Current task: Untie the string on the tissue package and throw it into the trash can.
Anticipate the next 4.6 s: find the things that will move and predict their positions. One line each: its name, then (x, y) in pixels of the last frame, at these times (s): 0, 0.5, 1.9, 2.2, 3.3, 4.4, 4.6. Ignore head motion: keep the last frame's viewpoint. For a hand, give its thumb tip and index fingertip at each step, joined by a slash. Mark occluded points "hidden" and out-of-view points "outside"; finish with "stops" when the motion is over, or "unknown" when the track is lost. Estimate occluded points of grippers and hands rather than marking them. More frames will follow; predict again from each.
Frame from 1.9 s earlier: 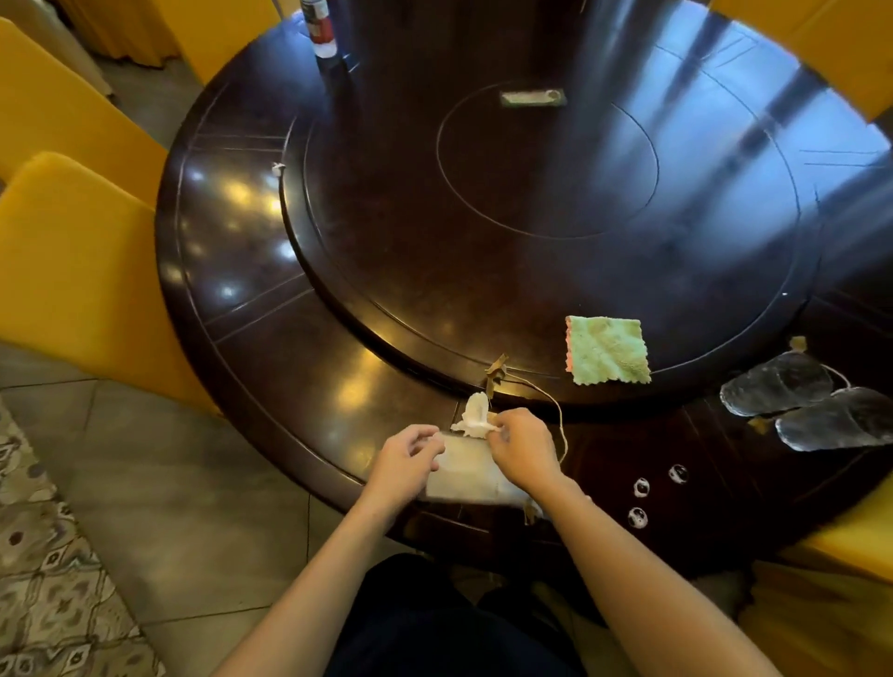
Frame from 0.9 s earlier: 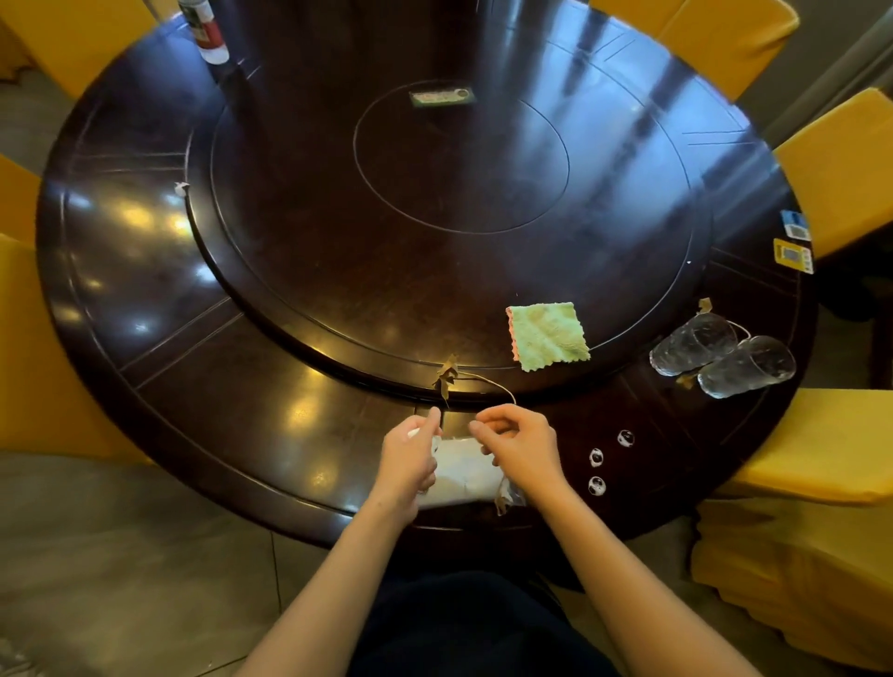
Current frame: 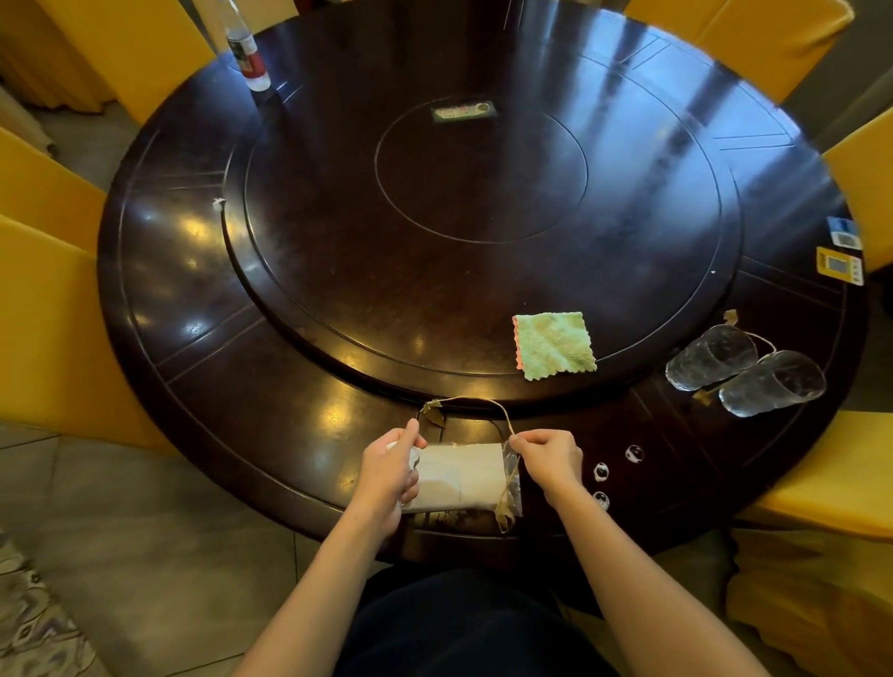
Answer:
crumpled white tissue: (409, 454) (414, 447) (755, 484) (764, 485) (696, 402) (685, 411) (688, 410)
tan string with taped ends: (511, 433) (527, 394) outside outside (724, 401) (736, 419) (762, 422)
tan string with taped ends: (769, 346) (769, 346) (769, 346) (769, 346) (769, 346) (763, 374) (782, 386)
left hand: (414, 424)/(424, 450) (425, 414)/(435, 442) (774, 461)/(772, 441) (783, 458)/(774, 439) (709, 385)/(713, 376) (696, 393)/(702, 385) (700, 393)/(706, 384)
right hand: (513, 435)/(511, 438) (527, 399)/(521, 396) outside outside (737, 377)/(740, 373) (745, 396)/(747, 380) (808, 391)/(766, 378)

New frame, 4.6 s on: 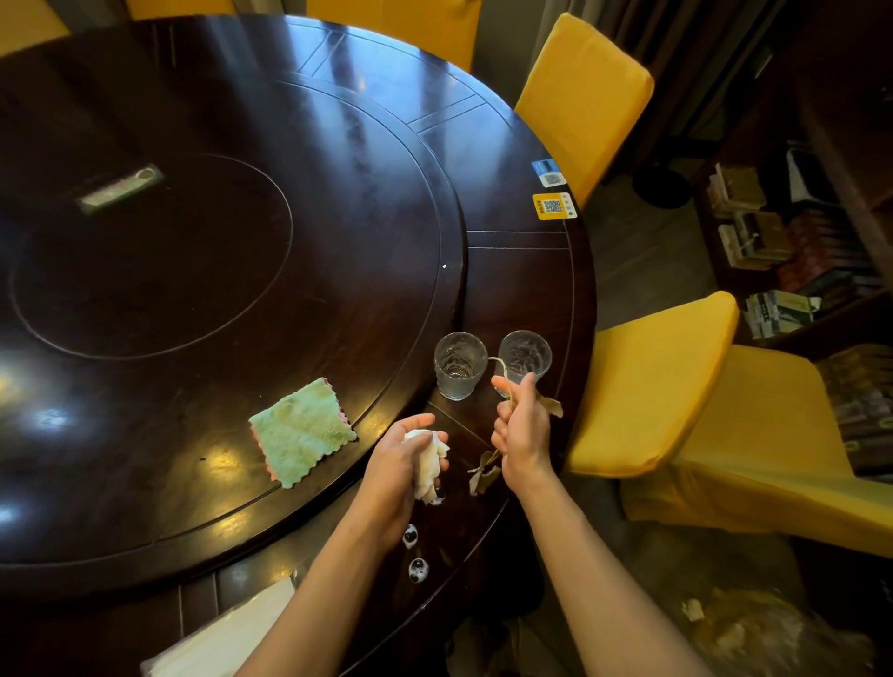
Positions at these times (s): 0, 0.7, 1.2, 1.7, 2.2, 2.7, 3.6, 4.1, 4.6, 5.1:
crumpled white tissue: (427, 461) (472, 466) (606, 559) (633, 619) (659, 676) (644, 606) (514, 541) hidden hidden hidden
tan string with taped ends: (508, 423) (555, 444) (664, 567) (724, 670) (665, 653) (648, 602) (511, 527) hidden hidden hidden
tan string with taped ends: (505, 384) (558, 409) (650, 506) (680, 644) (649, 624) (644, 589) (509, 525) hidden hidden hidden
left hand: (429, 437)/(437, 421) (475, 441)/(482, 421) (613, 533)/(616, 508) outside (660, 622)/(679, 617) (551, 497)/(543, 461) (563, 484)/(553, 430) stops
right hand: (526, 377)/(495, 378) (557, 413)/(536, 404) (683, 516)/(637, 509) (713, 660)/(664, 620) (677, 627)/(644, 612) (662, 581)/(622, 569) (504, 541)/(505, 530) unknown

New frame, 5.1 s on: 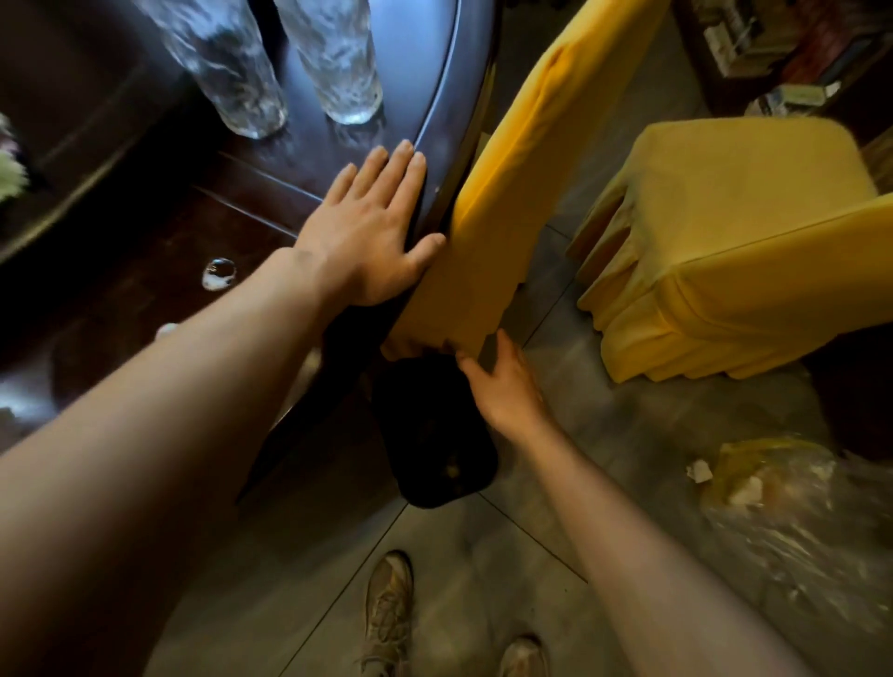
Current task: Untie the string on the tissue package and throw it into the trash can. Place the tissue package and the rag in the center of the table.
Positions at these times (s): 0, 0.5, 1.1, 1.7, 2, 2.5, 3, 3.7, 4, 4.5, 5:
left hand: (439, 233)/(414, 152) (399, 307)/(333, 208) unknown
right hand: (462, 346)/(501, 325) (494, 280)/(563, 199) unknown

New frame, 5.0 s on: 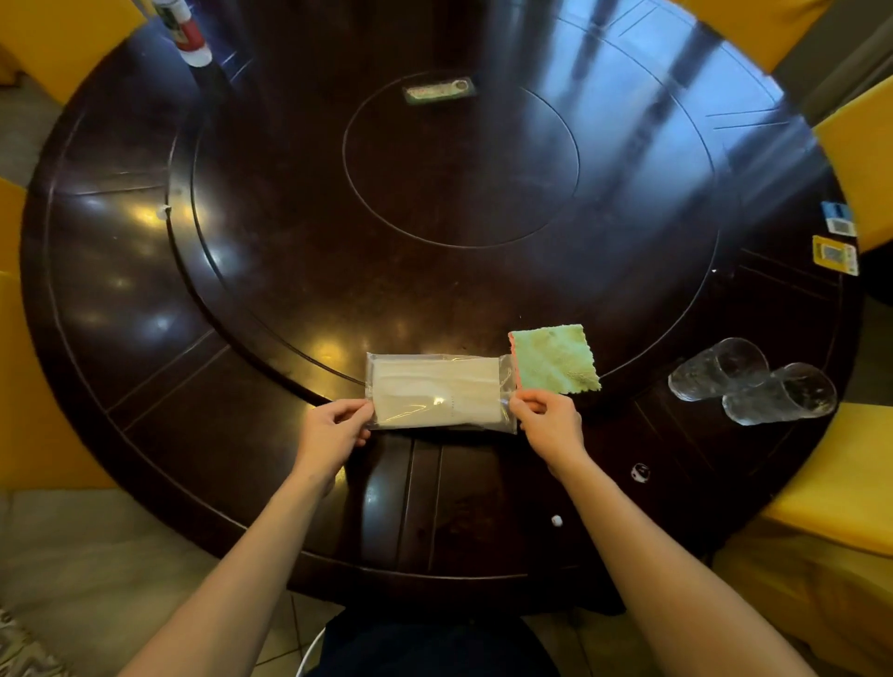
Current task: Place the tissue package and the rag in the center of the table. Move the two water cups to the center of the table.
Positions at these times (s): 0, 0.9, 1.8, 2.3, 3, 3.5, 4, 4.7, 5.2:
clear textured glass cup: (717, 368) (717, 368) (717, 368) (717, 368) (722, 368) (735, 365) (689, 334) (474, 292) (389, 283)
clear textured glass cup: (779, 395) (779, 395) (779, 395) (779, 395) (785, 394) (801, 393) (781, 345) (577, 292) (478, 284)
left hand: (370, 408)/(376, 401) (348, 402)/(350, 393) (504, 388)/(503, 375) (654, 404)/(645, 377) (766, 399)/(741, 341) (795, 350)/(749, 340) (756, 307)/(704, 302) (508, 257)/(479, 256) (425, 270)/(386, 252)
right hand: (511, 400)/(509, 398) (500, 392)/(496, 382) (621, 414)/(640, 393) (748, 430)/(780, 425) (751, 390)/(811, 373) (802, 366)/(803, 363) (787, 316)/(772, 311) (563, 260)/(571, 262) (450, 261)/(481, 253)

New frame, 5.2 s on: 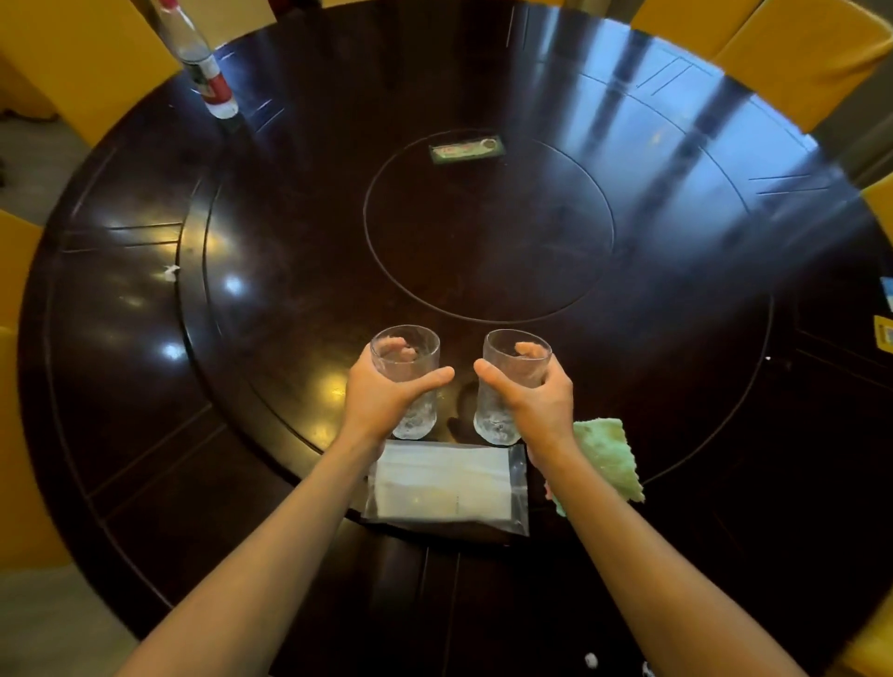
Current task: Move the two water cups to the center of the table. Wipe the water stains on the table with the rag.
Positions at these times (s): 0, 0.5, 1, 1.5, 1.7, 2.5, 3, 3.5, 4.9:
clear textured glass cup: (509, 385) (474, 376) (475, 382) (473, 383) (464, 383) stops
green and pink rag: (597, 463) (597, 463) (597, 463) (597, 463) (597, 463) (587, 463) (617, 458) (731, 620) (780, 572)
left hand: (450, 374)/(406, 342) (440, 402)/(400, 353) (439, 412)/(397, 361) (430, 430)/(391, 388) (433, 441)/(393, 409) (571, 447)/(539, 419) (588, 436)/(587, 440) (675, 549)/(669, 548) outside/(535, 641)
right hand: (479, 364)/(513, 348) (438, 391)/(483, 349) (441, 403)/(484, 357) (464, 431)/(508, 372) (506, 433)/(539, 382) (610, 436)/(618, 418) (644, 447)/(642, 446) (768, 603)/(712, 565) (753, 581)/(737, 546)

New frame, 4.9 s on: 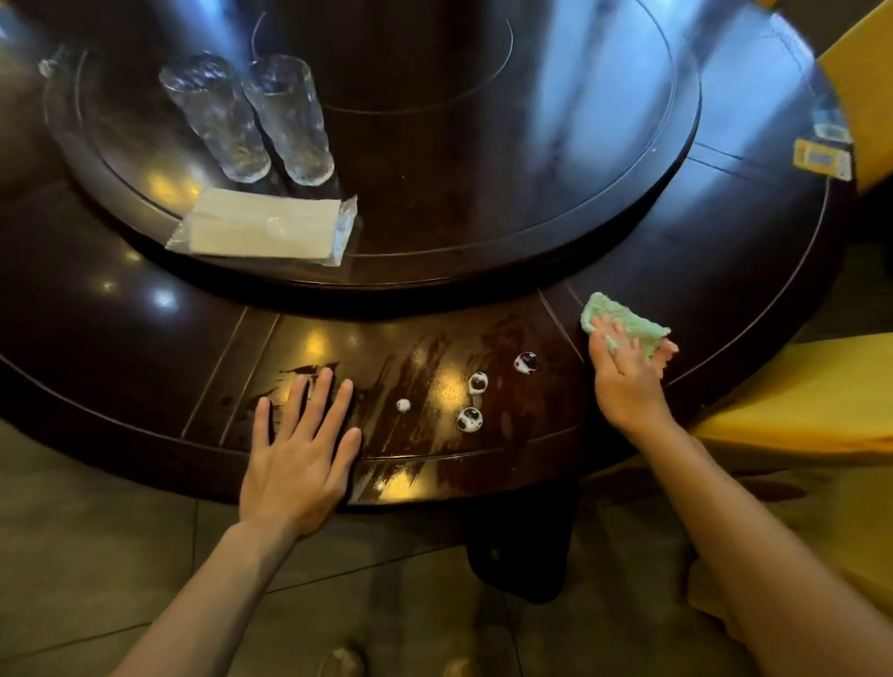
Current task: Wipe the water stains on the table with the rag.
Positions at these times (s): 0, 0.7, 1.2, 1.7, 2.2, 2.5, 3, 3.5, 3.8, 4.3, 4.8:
green and pink rag: (627, 329) (502, 436) (524, 407) (496, 360) (512, 438) (570, 331) (394, 411) (437, 490) (464, 444) (652, 306) (371, 129)
left hand: (349, 430)/(343, 381) (350, 430)/(343, 383) (349, 429)/(343, 384) (350, 430)/(343, 387) (338, 426)/(343, 383) (335, 428)/(341, 384) (321, 426)/(321, 378) (307, 426)/(340, 408) (346, 395)/(418, 424) (529, 254)/(584, 248) outside
right hand: (594, 335)/(593, 320) (481, 475)/(465, 437) (504, 436)/(492, 405) (480, 379)/(467, 365) (559, 396)/(498, 391) (578, 303)/(546, 297) (389, 439)/(369, 433) (472, 429)/(414, 439) (512, 366)/(443, 385) (844, 98)/(620, 196) unknown

